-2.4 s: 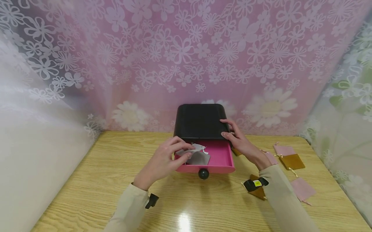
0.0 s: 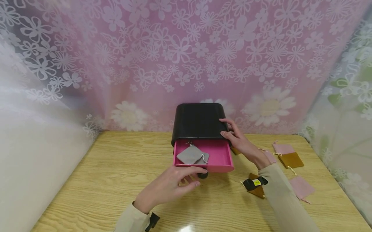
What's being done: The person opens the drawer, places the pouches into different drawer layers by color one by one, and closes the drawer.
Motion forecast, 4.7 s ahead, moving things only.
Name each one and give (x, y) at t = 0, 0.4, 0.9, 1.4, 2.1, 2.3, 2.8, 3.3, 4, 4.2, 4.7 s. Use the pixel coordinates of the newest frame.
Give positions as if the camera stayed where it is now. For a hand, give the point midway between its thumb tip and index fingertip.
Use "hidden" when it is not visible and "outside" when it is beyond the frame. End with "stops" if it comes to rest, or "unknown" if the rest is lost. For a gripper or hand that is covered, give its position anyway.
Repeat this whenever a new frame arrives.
pink drawer with black knob: (204, 159) (203, 158) (203, 156) (203, 154) (202, 152) (202, 152) (202, 150) (202, 150) (202, 147) stops
left hand: (207, 179) (208, 175) (208, 172) (208, 166) (207, 163) (207, 163) (207, 161) (208, 157) (207, 152) stops

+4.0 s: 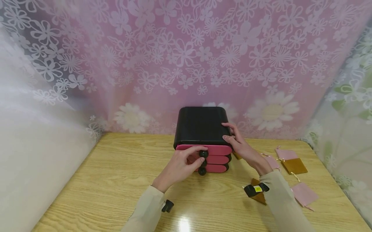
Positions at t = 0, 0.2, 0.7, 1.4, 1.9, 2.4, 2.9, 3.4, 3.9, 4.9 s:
left hand: (209, 155) (210, 154) (208, 153) (183, 138) (186, 132) (187, 127) (188, 125) (188, 125) stops
right hand: (227, 129) (227, 130) (228, 130) (237, 137) (240, 150) (222, 165) (210, 169) (207, 169) stops

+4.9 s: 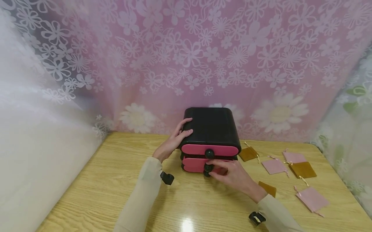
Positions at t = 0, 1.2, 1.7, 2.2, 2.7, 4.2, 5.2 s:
pink drawer with black knob: (209, 163) (209, 164) (209, 166) (209, 167) (209, 169) (209, 171) (210, 172)
right hand: (212, 170) (212, 174) (212, 179) (212, 183) (213, 187) (210, 194) (211, 195)

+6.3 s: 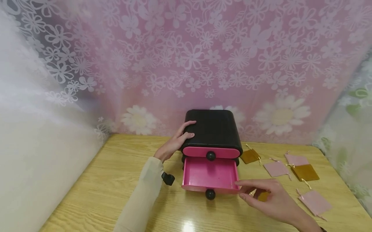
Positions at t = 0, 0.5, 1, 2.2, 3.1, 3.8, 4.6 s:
right hand: (242, 190) (259, 184) (268, 185) (274, 192) (270, 197) (271, 196) (272, 187)

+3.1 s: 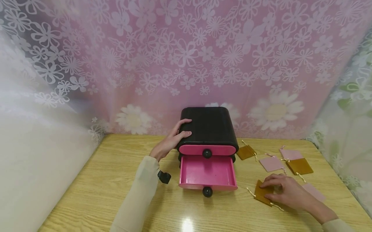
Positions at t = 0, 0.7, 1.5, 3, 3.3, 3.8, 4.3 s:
brown drawstring pouch: (264, 192) (263, 195) (260, 186) (243, 163) (237, 163) (227, 166) (219, 170)
right hand: (265, 192) (266, 191) (267, 183) (253, 164) (247, 165) (236, 168) (229, 171)

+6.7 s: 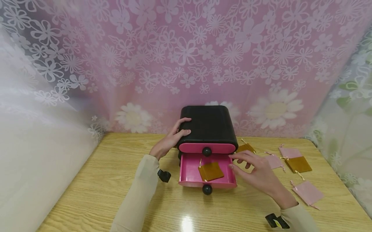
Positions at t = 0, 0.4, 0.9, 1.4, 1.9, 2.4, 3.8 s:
right hand: (235, 163) (245, 159) (250, 154) (250, 150) (250, 148) (250, 149) (252, 157)

